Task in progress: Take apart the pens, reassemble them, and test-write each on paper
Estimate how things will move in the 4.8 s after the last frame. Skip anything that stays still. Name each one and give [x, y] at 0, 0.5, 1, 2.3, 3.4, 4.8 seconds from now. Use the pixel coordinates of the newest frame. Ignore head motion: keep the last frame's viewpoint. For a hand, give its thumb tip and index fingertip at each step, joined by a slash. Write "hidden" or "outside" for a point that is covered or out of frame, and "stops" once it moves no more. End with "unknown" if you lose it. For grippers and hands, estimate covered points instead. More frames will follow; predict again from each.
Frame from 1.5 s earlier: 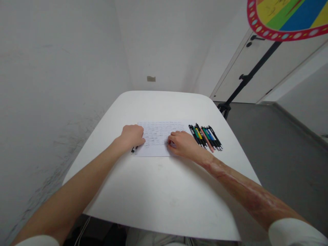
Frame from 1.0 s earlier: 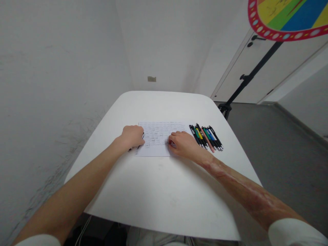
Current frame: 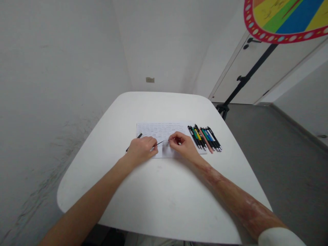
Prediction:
black and white click pen: [134, 142] [134, 142] [134, 142] [134, 142] [153, 144] [153, 145]
thin pen ink refill: [156, 144] [159, 145] [159, 146] [164, 144] [172, 140] [166, 145]
right hand: [170, 142]/[170, 142] [170, 140]/[169, 140] [170, 141]/[168, 141] [167, 143]/[166, 144] [177, 139]/[176, 141] [165, 146]/[165, 146]

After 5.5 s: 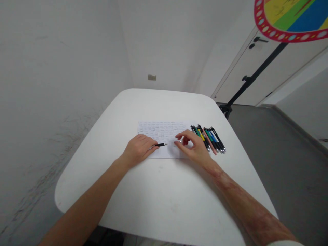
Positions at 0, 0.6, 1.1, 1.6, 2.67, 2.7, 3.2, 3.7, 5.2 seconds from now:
black and white click pen: [156, 145] [156, 145] [159, 148] [160, 147] [164, 150] [164, 150] [165, 151] [166, 151] [171, 142]
small silver pen tip cone: [180, 141] [174, 143] [170, 146] [170, 147] hidden hidden hidden hidden hidden
left hand: [158, 147]/[156, 145] [158, 147]/[157, 146] [160, 149]/[160, 148] [160, 149]/[160, 148] [164, 152]/[163, 150] [164, 152]/[163, 150] [164, 153]/[164, 151] [165, 154]/[166, 153] [155, 142]/[155, 140]
right hand: [175, 143]/[176, 140] [176, 145]/[175, 144] [173, 149]/[171, 148] [173, 148]/[172, 147] [173, 149]/[175, 155] [173, 149]/[174, 154] [172, 149]/[178, 157] [173, 148]/[179, 158] [176, 146]/[169, 142]

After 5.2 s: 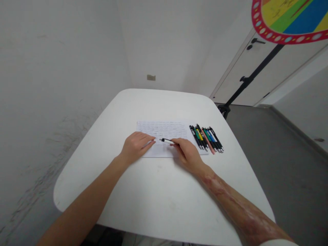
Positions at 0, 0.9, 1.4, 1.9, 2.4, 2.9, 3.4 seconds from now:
black and white click pen: [171, 141] [192, 125] [193, 129] [194, 128] [194, 128] [190, 129] [169, 145]
left hand: [154, 142]/[155, 140] [147, 143]/[151, 136] stops
right hand: [175, 146]/[169, 142] [203, 115]/[193, 132] [204, 119]/[196, 135] [204, 119]/[196, 135] [204, 118]/[196, 135] [183, 120]/[188, 133] [157, 144]/[157, 143]

